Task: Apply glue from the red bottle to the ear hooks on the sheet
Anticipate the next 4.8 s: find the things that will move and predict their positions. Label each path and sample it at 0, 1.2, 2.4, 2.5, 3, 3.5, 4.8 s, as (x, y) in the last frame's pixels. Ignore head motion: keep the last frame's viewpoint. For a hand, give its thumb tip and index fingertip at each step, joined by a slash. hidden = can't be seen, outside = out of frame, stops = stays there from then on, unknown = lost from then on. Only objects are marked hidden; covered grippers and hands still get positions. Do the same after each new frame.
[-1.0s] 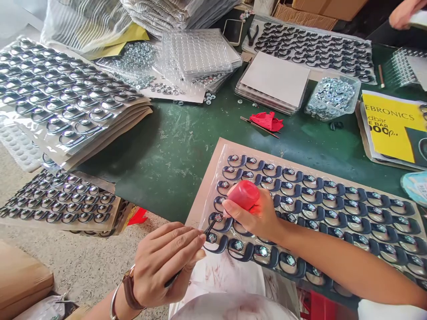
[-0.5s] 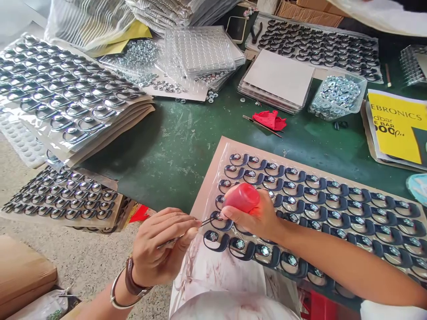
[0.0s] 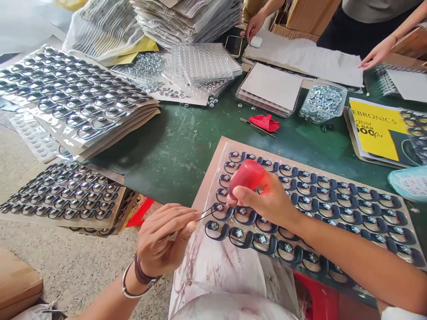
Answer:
red glue bottle: (246, 179) (235, 195) (242, 193) (243, 192) (239, 197) (236, 195) (271, 124)
black tweezers: (193, 221) (206, 244) (199, 237) (198, 236) (187, 227) (184, 219) (252, 147)
left hand: (191, 222)/(199, 220) (209, 261)/(210, 248) (198, 242)/(207, 237) (197, 240)/(206, 237) (191, 222)/(198, 223) (189, 215)/(194, 218) (254, 157)/(258, 152)
right hand: (234, 190)/(236, 194) (220, 206)/(225, 204) unknown

